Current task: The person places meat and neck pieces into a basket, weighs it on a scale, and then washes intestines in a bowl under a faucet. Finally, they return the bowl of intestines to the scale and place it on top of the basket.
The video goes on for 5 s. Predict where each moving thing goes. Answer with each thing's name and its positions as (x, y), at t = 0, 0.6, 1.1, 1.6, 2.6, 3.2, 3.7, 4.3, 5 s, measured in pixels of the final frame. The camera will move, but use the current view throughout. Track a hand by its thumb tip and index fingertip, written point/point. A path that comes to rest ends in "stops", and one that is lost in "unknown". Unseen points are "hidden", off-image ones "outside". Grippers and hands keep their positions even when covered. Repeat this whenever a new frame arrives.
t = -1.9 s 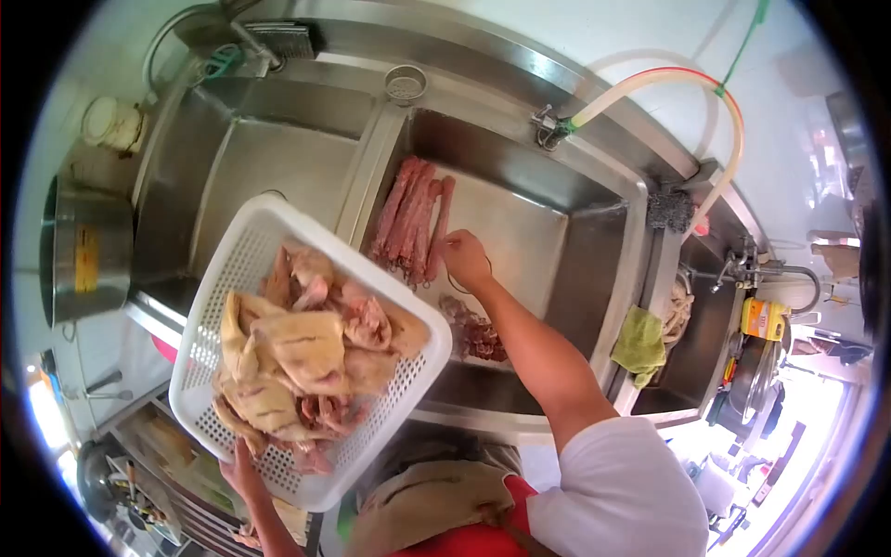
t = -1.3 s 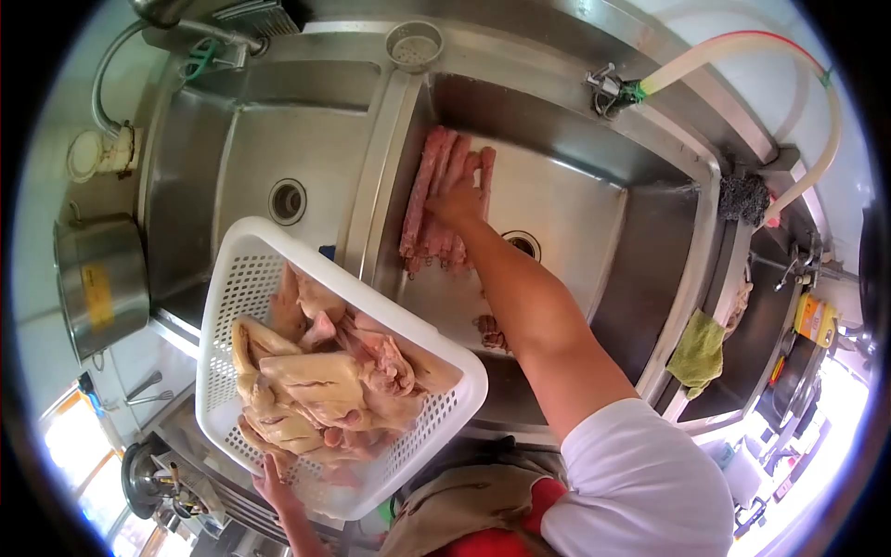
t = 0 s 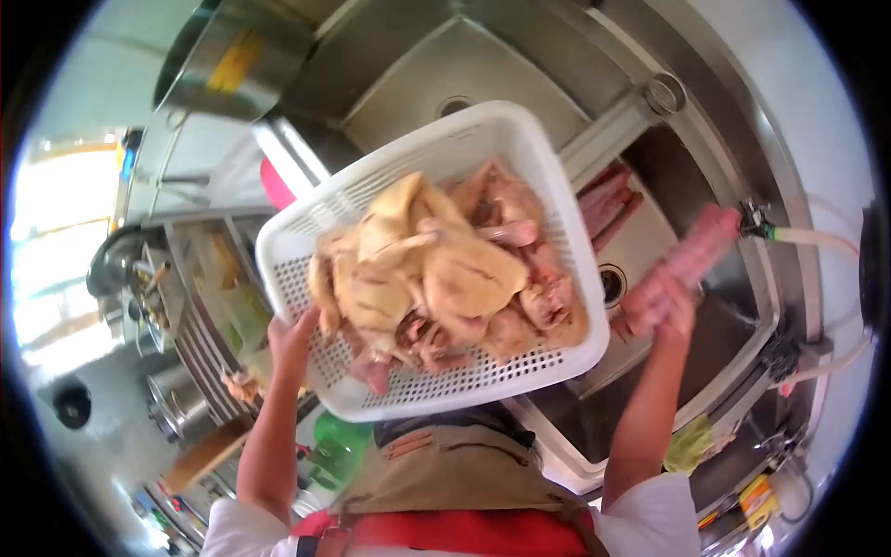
white plastic basket of poultry: (434, 265) (388, 301) (386, 302) (446, 270) (415, 277) (437, 259) (411, 280) (442, 268) (426, 276)
bunch of raw necks: (682, 267) (336, 318) (331, 333) (348, 332) stops
bunch of raw necks: (601, 199) (601, 199) (601, 199) (601, 199) (559, 227) (718, 263) (372, 304) (387, 312) (387, 312)
bunch of raw necks: hidden hidden hidden hidden (617, 215) (617, 215) (600, 225) (581, 236) (566, 247)
left hand: (313, 310)/(312, 308) (292, 311)/(298, 310) (315, 341)/(294, 302) (314, 323)/(307, 310) (314, 320)/(309, 309) (310, 315)/(310, 310) (305, 319)/(305, 312) (311, 320)/(307, 302) (302, 327)/(294, 312)
right hand: (669, 276)/(664, 263) (320, 366)/(326, 299) (310, 385)/(298, 320) (428, 396)/(420, 349) (565, 221)/(552, 218) (721, 273)/(726, 234) (366, 337)/(382, 283) (605, 236)/(630, 237) (588, 220)/(605, 228)

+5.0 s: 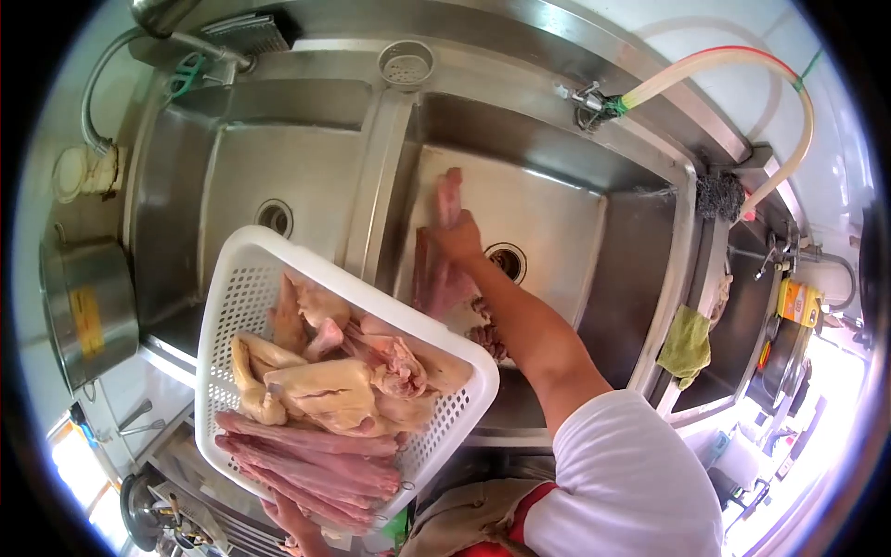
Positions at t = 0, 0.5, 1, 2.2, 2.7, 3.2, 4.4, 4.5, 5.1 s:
white plastic basket of poultry: (338, 379) (335, 382) (332, 378) (310, 416) (329, 361) (339, 356) (294, 453) (299, 451) (330, 370)
bunch of raw necks: (440, 258) (413, 246) (404, 262) (251, 417) (240, 418) (318, 429) stops
single raw neck: (468, 202) (468, 202) (468, 202) (468, 202) (468, 202) (503, 237) (297, 407) (309, 412) (309, 412)
right hand: (430, 230)/(455, 222) (398, 278)/(425, 263) (398, 276)/(395, 275) (267, 506)/(243, 466) (244, 496)/(220, 453) (490, 248)/(494, 246) (196, 409)/(183, 384) (203, 412)/(198, 392) (521, 313)/(529, 295)

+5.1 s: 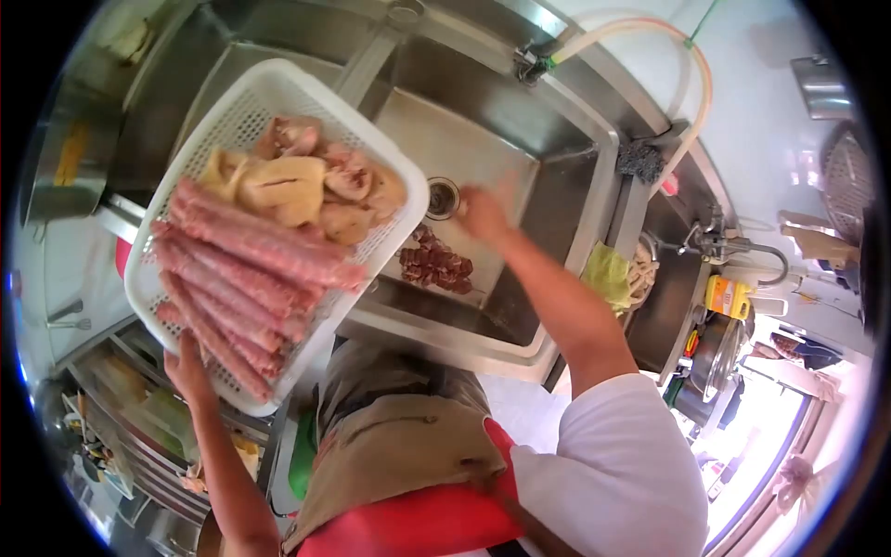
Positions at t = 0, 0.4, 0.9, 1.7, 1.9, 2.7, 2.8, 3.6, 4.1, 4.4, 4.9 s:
white plastic basket of poultry: (274, 234) (235, 261) (271, 242) (269, 231) (273, 229) (217, 238) (217, 240) (265, 237) (340, 316) outside outside
bunch of skewered dark giblets: (436, 263) (432, 249) (467, 224) (272, 193) (291, 213) stops
left hand: (187, 334)/(187, 330) (179, 347)/(177, 340) (184, 334)/(183, 329) (179, 341)/(183, 336) (179, 341)/(182, 334) (185, 329)/(191, 325) (184, 330)/(190, 324) (180, 331)/(179, 321) (253, 263)/(271, 247) (541, 510)/(542, 488) (596, 548)/(589, 543)
right hand: (451, 211)/(459, 199) (436, 261)/(435, 231) (460, 234)/(462, 214) (274, 248)/(259, 176) (201, 228)/(219, 221) (614, 274)/(619, 272) (612, 274)/(618, 273) (344, 128)/(355, 145) (492, 373)/(475, 355) outside outside

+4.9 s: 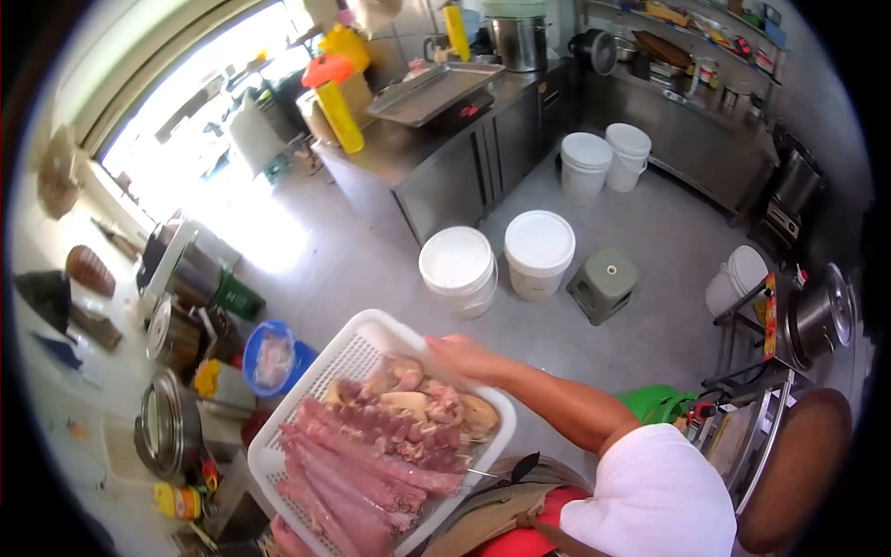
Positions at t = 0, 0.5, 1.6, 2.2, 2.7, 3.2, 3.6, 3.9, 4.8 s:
white plastic basket of poultry: (379, 446) (457, 260) (460, 103) (438, 90) (446, 81) (440, 87) (435, 91) (434, 82) (434, 82)
left hand: (287, 493)/(298, 485) (336, 254)/(347, 258) (384, 80)/(390, 89) (392, 79)/(397, 86) (395, 82)/(398, 89) unknown
right hand: (419, 343)/(426, 365) (564, 208)/(546, 224) (506, 43)/(502, 57) (462, 43)/(466, 55) (463, 44)/(466, 54) unknown

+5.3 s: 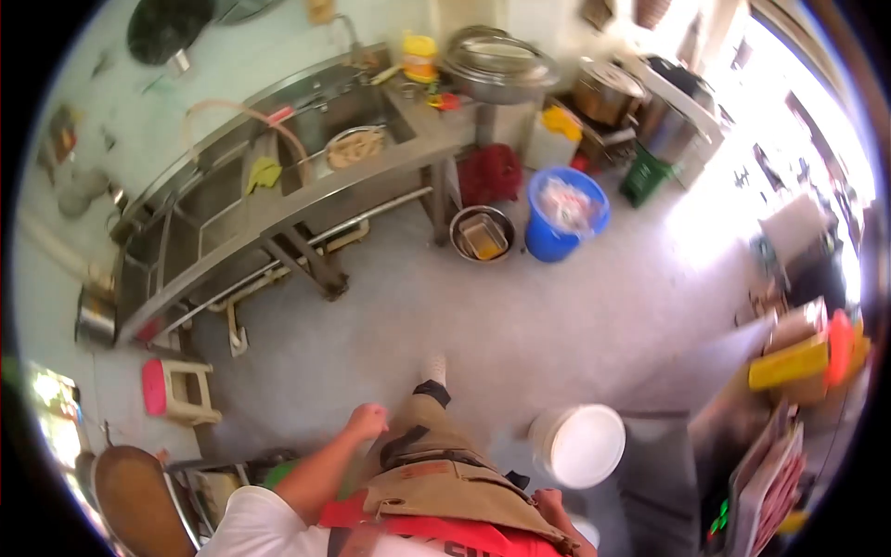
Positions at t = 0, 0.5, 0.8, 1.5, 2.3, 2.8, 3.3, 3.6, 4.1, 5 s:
pale intestines: (356, 148) (356, 148) (356, 148) (352, 153) (337, 154) (350, 179) (343, 164) (350, 176) (345, 157) (342, 157)
left hand: (382, 415)/(382, 416) (330, 297)/(323, 296) (326, 169)/(322, 165) (351, 157)/(340, 150) (332, 145)/(333, 148) (341, 158)/(340, 172) (345, 161)/(339, 164) (341, 159)/(343, 171) (343, 161)/(339, 161) (350, 163)/(335, 149)
right hand: (535, 490)/(534, 490) (475, 270)/(474, 275) (379, 145)/(381, 149) (361, 153)/(363, 145) (340, 142)/(342, 147) (354, 171)/(356, 170) (347, 157)/(350, 156) (354, 173)/(359, 172) (347, 157)/(348, 154) (353, 159)/(350, 148)

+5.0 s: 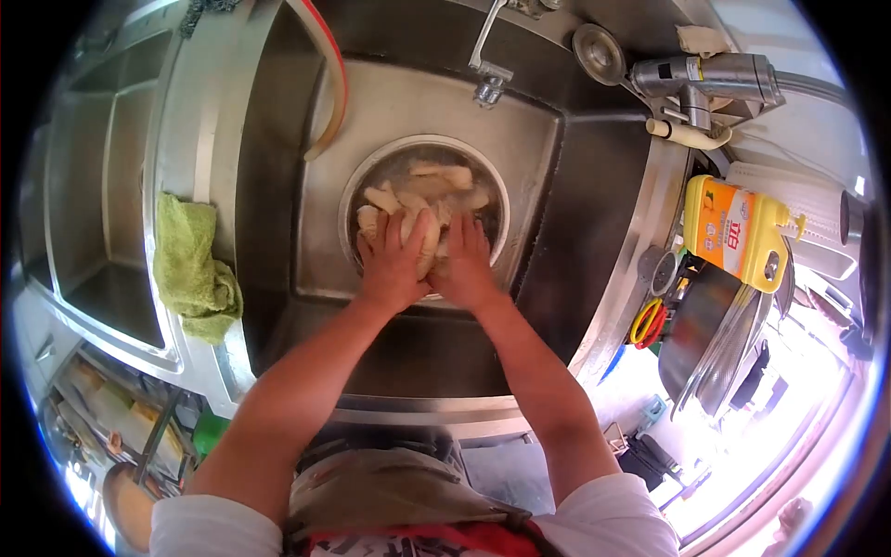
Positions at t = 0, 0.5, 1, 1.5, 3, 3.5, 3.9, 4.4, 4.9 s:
pale intestines: (423, 216) (428, 212) (427, 195) (425, 210) (462, 193) (449, 206) (446, 231) (429, 197) (443, 198)
round steel bowl: (425, 217) (425, 217) (425, 217) (425, 211) (445, 192) stops
left hand: (428, 273)/(421, 203) (422, 200)/(422, 172) (412, 223)/(418, 203) (385, 238)/(384, 234) (434, 188)/(418, 169) (457, 169)/(454, 164) (441, 252)/(440, 207) (441, 251)/(438, 199) (434, 201)/(435, 177)
right hand: (442, 255)/(455, 215) (436, 227)/(454, 209) (433, 217)/(458, 186) (523, 190)/(526, 188) (528, 141)/(513, 144) (474, 155)/(463, 152) (448, 212)/(452, 199) (454, 225)/(456, 204) (468, 183)/(472, 174)

